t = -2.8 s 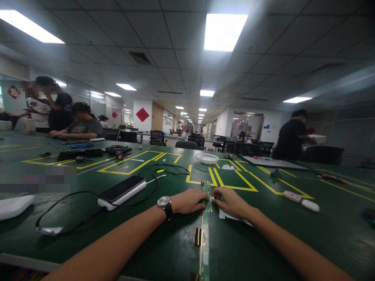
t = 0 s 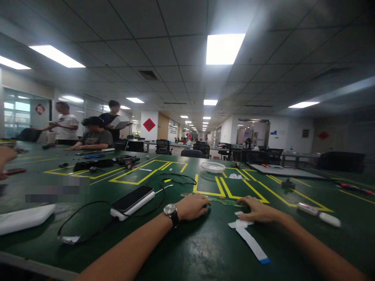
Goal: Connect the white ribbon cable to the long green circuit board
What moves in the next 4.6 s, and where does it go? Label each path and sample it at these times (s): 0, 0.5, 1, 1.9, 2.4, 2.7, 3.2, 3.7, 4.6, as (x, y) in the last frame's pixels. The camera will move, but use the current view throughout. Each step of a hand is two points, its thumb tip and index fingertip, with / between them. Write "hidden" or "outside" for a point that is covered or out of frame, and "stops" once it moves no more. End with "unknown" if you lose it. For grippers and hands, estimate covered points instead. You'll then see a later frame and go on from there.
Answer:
long green circuit board: (214, 200) (217, 201) (210, 217) (222, 237) (222, 236) (223, 237) (223, 238) (222, 238) (223, 195)
white ribbon cable: (248, 238) (248, 226) (253, 233) (266, 249) (256, 239) (250, 234) (249, 233) (244, 230) (238, 222)
left hand: (208, 211)/(211, 207) (208, 211)/(211, 205) (210, 208)/(212, 204) (217, 222)/(223, 218) (217, 222)/(221, 218) (217, 223)/(221, 217) (216, 222)/(221, 217) (215, 223)/(222, 219) (207, 201)/(212, 199)

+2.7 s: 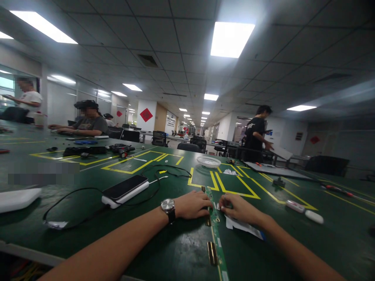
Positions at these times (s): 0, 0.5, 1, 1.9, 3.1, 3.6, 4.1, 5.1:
long green circuit board: (215, 229) (215, 229) (214, 229) (217, 189) (216, 187) (212, 184) (215, 192) (200, 224)
white ribbon cable: (241, 226) (241, 226) (237, 223) (232, 215) stops
left hand: (209, 215)/(214, 210) (209, 214)/(214, 210) (208, 215)/(215, 211) (202, 194)/(207, 192) (205, 201)/(209, 198) (204, 196)/(208, 193) (204, 196)/(209, 193) (208, 210)/(211, 203)
right hand: (224, 209)/(221, 209) (221, 208)/(219, 207) (219, 208)/(218, 208) (239, 196)/(240, 199) (229, 197)/(227, 196) (224, 194)/(224, 191) (216, 202)/(214, 200) (228, 200)/(235, 201)

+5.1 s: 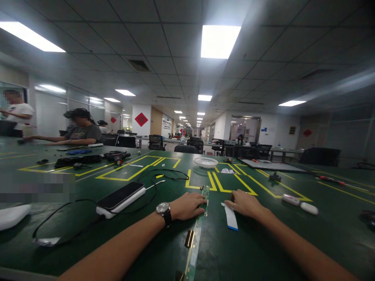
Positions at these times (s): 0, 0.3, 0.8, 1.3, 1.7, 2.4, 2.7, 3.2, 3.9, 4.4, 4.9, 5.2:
long green circuit board: (199, 226) (199, 227) (200, 228) (199, 228) (199, 228) (196, 228) (195, 226) (211, 195) (211, 191) (209, 190) (209, 198) (201, 224)
white ribbon cable: (231, 216) (232, 219) (237, 224) (224, 226) (225, 225) (225, 222) (231, 222) stops
left hand: (205, 212)/(209, 204) (206, 212)/(209, 204) (205, 211)/(209, 203) (205, 211)/(209, 203) (205, 211)/(209, 204) (203, 212)/(210, 205) (204, 209)/(210, 193) (202, 200)/(207, 191) (202, 209)/(207, 198) (204, 209)/(208, 200) stops
right hand: (226, 199)/(232, 200) (223, 201)/(224, 199) (221, 206)/(218, 204) (212, 206)/(212, 205) (211, 205)/(212, 200) (211, 205)/(211, 207) (212, 200)/(209, 203) (225, 195)/(225, 198) (229, 199)/(230, 193) (229, 192)/(228, 189) (217, 198)/(213, 199) (207, 210)/(205, 211)

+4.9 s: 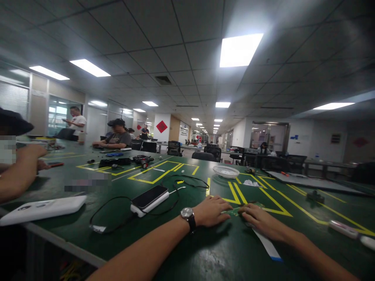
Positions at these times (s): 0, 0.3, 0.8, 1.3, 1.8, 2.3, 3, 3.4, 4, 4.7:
long green circuit board: (233, 212) (226, 239) (226, 240) (228, 246) (228, 246) (226, 246) (225, 243) (214, 230) (230, 207) (230, 206)
white ribbon cable: (267, 244) (267, 244) (266, 244) (272, 248) (260, 246) (256, 241) (268, 239) stops
left hand: (231, 218)/(234, 211) (230, 221)/(233, 213) (230, 229)/(231, 217) (230, 228)/(231, 217) (229, 228)/(231, 216) (228, 229)/(232, 215) (226, 215)/(230, 205) (222, 209)/(225, 205) (223, 214)/(225, 209) (226, 215)/(225, 212)
right hand: (242, 213)/(237, 214) (233, 224)/(229, 226) (256, 220)/(257, 221) (244, 225)/(240, 222) (235, 222)/(233, 221) (234, 222)/(232, 221) (232, 213)/(228, 215) (243, 214)/(234, 212) (251, 215)/(249, 209) (251, 210)/(250, 215)

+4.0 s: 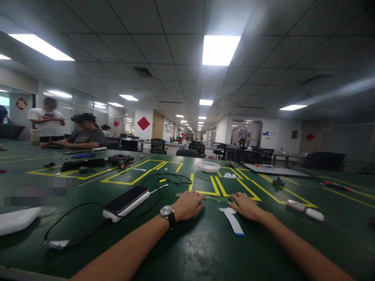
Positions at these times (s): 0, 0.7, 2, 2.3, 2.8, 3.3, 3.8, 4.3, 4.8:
long green circuit board: (211, 199) (211, 198) (208, 234) (208, 234) (208, 235) (206, 234) (206, 231) (214, 200) (213, 199)
white ribbon cable: (233, 221) (233, 221) (228, 227) (237, 237) (237, 236) (235, 229) (237, 224) (237, 224) (237, 220)
left hand: (204, 206)/(206, 201) (207, 207)/(206, 204) (209, 213)/(211, 207) (210, 215)/(211, 209) (209, 215)/(211, 209) (208, 215)/(212, 210) (206, 204)/(209, 199) (207, 207)/(209, 203) (207, 211)/(209, 207)
right hand: (229, 203)/(228, 199) (229, 199)/(228, 204) (228, 209)/(233, 209) (222, 215)/(218, 208) (219, 214)/(215, 206) (218, 213)/(215, 211) (219, 209)/(208, 210) (234, 203)/(235, 201) (234, 206)/(236, 201)

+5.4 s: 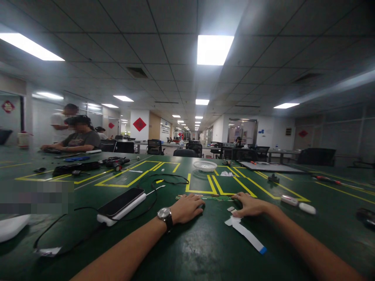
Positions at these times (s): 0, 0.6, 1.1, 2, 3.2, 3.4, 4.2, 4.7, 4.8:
long green circuit board: (209, 197) (209, 198) (203, 230) (205, 233) (205, 232) (205, 233) (201, 209) (209, 200) (209, 200)
white ribbon cable: (245, 233) (253, 237) (253, 237) (254, 234) (234, 228) (234, 228) (230, 223) stops
left hand: (203, 211)/(206, 206) (203, 210)/(206, 204) (205, 210)/(208, 204) (208, 217)/(211, 209) (208, 217)/(212, 210) (208, 216)/(212, 210) (203, 200)/(206, 194) (203, 205)/(206, 199) (203, 207)/(206, 201)
right hand: (233, 216)/(232, 197) (228, 201)/(228, 199) (217, 214)/(210, 207) (234, 221)/(223, 207) (216, 212)/(216, 213) (216, 212)/(216, 214) unknown

